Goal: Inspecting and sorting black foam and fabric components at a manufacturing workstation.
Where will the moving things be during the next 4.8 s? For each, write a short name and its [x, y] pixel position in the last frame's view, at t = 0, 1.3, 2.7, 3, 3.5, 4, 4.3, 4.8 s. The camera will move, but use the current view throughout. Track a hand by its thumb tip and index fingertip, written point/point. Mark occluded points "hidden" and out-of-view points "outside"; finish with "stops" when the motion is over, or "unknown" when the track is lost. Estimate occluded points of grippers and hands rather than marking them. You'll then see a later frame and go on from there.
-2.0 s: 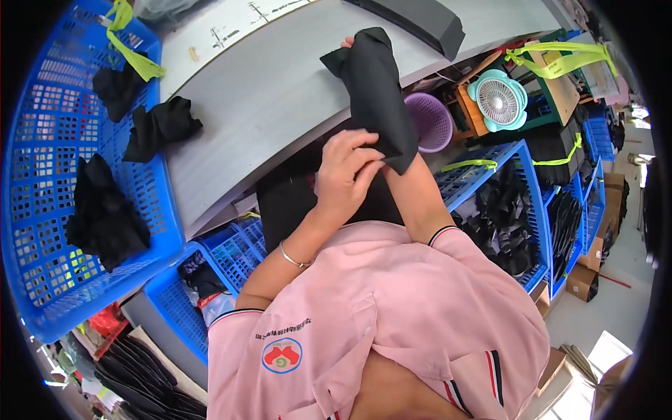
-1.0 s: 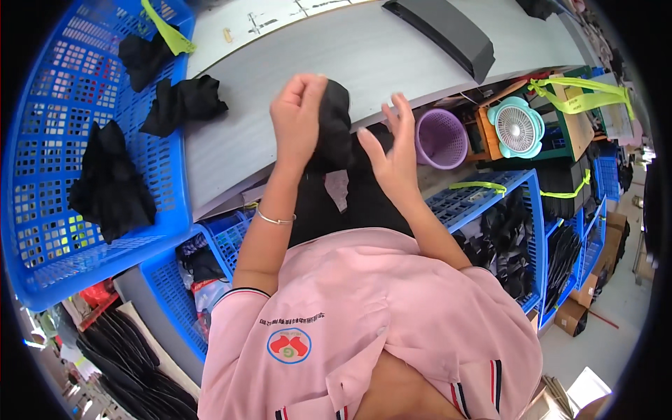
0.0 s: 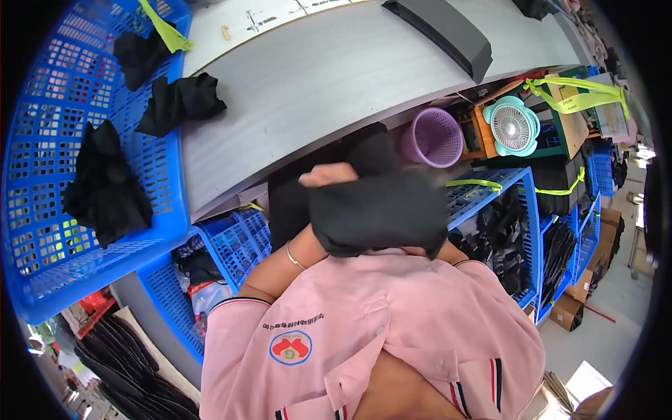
black fabric sleeve with loop: [378, 213] [326, 153] [337, 66] [334, 69] [320, 66] [332, 64] [337, 64] [339, 54]
left hand: [344, 177]/[349, 167] [341, 163]/[344, 142] [315, 77]/[324, 71] [334, 79]/[342, 67] [323, 90]/[318, 79] [323, 96]/[325, 85] [298, 80]/[296, 68] [307, 90]/[304, 65]
right hand: [328, 177]/[339, 189] [383, 117]/[381, 93] [375, 81]/[354, 79] [385, 79]/[364, 74] [354, 79]/[337, 81] [319, 109]/[331, 106] [399, 79]/[408, 76] [392, 88]/[412, 66]

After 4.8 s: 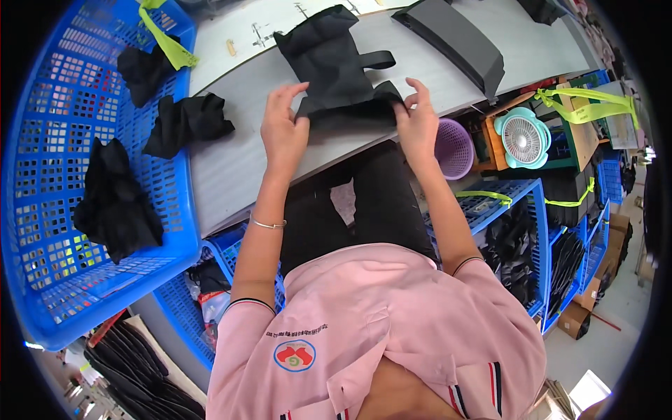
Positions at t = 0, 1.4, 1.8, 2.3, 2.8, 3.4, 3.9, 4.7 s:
black fabric sleeve with loop: [338, 73] [321, 73] [321, 73] [321, 73] [321, 73] [324, 58] [359, 93] [390, 114]
black foam insert panel: [456, 42] [452, 30] [413, 130] [403, 173] [375, 161] [365, 150] [401, 132] [406, 184]
left hand: [307, 115]/[302, 88] [359, 129]/[352, 108] [387, 151]/[423, 164] [412, 168]/[422, 156] [386, 170]/[397, 154] [308, 114]/[316, 94] [388, 177]/[414, 167] [378, 172]/[395, 135]
right hand: [395, 106]/[415, 82] [462, 53]/[466, 51] [407, 182]/[412, 176] [426, 206]/[426, 205] [397, 199]/[404, 176] [385, 175]/[385, 150] [365, 149]/[367, 144] [419, 140]/[397, 122]

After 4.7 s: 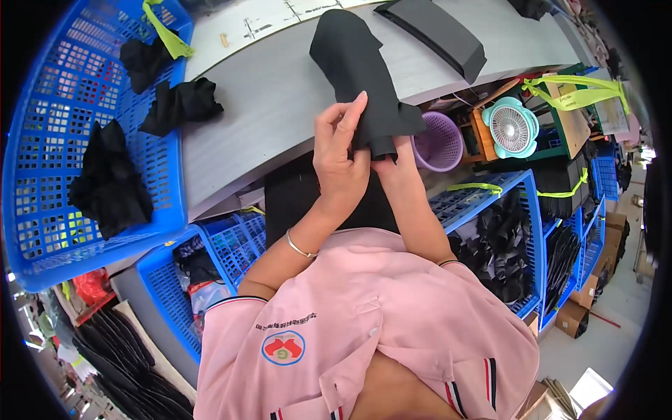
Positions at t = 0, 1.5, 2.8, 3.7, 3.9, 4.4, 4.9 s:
black fabric sleeve with loop: [362, 82] [355, 71] [331, 62] [322, 59] [323, 96] [321, 113] [353, 170]
left hand: [355, 140]/[366, 99] [317, 140]/[311, 112] [314, 110]/[306, 111] [347, 93]/[355, 83] [322, 88]/[325, 74] [296, 108]/[304, 103] [317, 151]/[324, 142]
right hand: [392, 107]/[372, 93] [351, 91]/[356, 75] [328, 107]/[327, 96] [325, 125]/[320, 113] [312, 145]/[308, 135] [334, 174]/[330, 167] [378, 154]/[367, 133]

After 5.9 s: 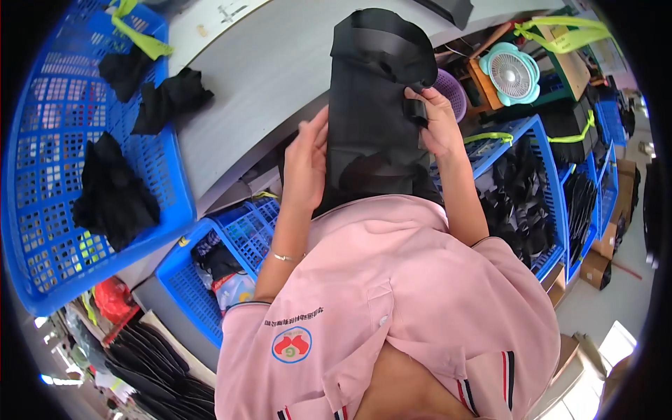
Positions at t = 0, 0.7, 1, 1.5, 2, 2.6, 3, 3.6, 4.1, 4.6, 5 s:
black fabric sleeve with loop: [378, 110] [445, 160] [499, 187] hidden hidden hidden hidden hidden hidden hidden hidden
black fabric sleeve with loop: [170, 100] [170, 100] [170, 100] [170, 100] [184, 93] [268, 72] [309, 90] [330, 102] [385, 115] [403, 150] [409, 93]
left hand: [324, 125]/[328, 108] [388, 186]/[418, 179] [378, 170]/[394, 168] [232, 126]/[229, 116] [205, 93]/[199, 95] [325, 132]/[329, 124] [360, 128]/[361, 128] [391, 158]/[383, 163] [390, 147]/[384, 134] [338, 105]/[335, 102] [419, 184]/[406, 155]
right hand: [410, 95]/[405, 83] [462, 159]/[460, 153] [521, 199]/[520, 198] [490, 181]/[491, 177] [318, 100]/[306, 90] [309, 99]/[301, 92] [336, 84]/[329, 78] [315, 81]/[310, 71] [364, 76]/[345, 56] [369, 143]/[345, 108] [374, 80]/[378, 75]

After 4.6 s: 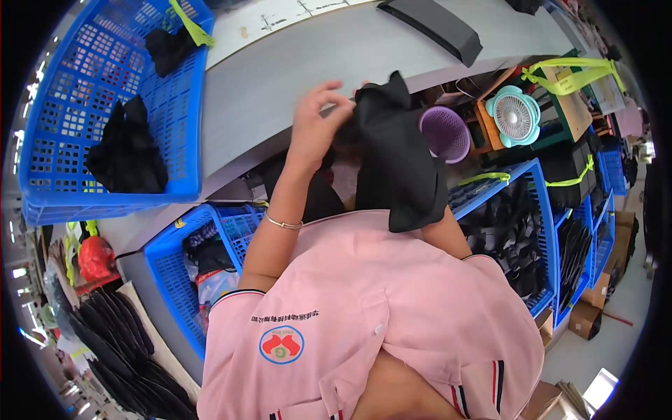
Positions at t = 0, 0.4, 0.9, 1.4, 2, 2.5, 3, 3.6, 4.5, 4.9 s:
black fabric sleeve with loop: [399, 152] [408, 103] [334, 108] [342, 151] [380, 205] [314, 139] [312, 130] [310, 116] [297, 119] [300, 52]
left hand: [348, 110]/[346, 108] [411, 185]/[401, 154] [292, 79]/[303, 85] [335, 97]/[347, 110] [403, 177]/[410, 167] [354, 144]/[360, 134] [335, 125]/[337, 113] [340, 88]/[340, 82] [312, 121]/[318, 110] [297, 104]/[302, 97]
right hand: [369, 140]/[353, 105] [381, 90]/[384, 86] [325, 150]/[313, 130] [362, 132]/[366, 117] [313, 170]/[316, 174] [369, 118]/[377, 103] [373, 91]/[357, 85] [345, 91]/[349, 60] [361, 116]/[362, 107] [352, 26]/[352, 17]

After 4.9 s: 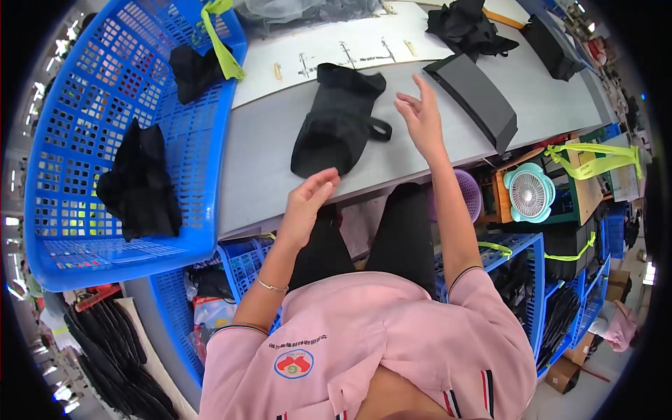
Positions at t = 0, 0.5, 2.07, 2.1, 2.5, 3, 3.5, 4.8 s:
black fabric sleeve with loop: [338, 121] [355, 117] [348, 120] [348, 120] [354, 123] [354, 123] [354, 123] [374, 111]
black foam insert panel: [476, 98] [476, 98] [476, 98] [476, 98] [476, 98] [477, 88] [428, 177] [383, 199]
left hand: [326, 182]/[332, 171] [338, 134]/[339, 124] [323, 147]/[306, 122] [319, 148]/[301, 123] [328, 147]/[311, 125] [362, 188]/[362, 176] [410, 203]/[432, 220] [356, 171]/[371, 154]
right hand: [399, 102]/[401, 89] [376, 131]/[365, 128] [369, 148]/[384, 124] [373, 147]/[389, 123] [454, 109]/[474, 93] [482, 106]/[487, 105] [414, 230]/[423, 232] [393, 208]/[396, 188]

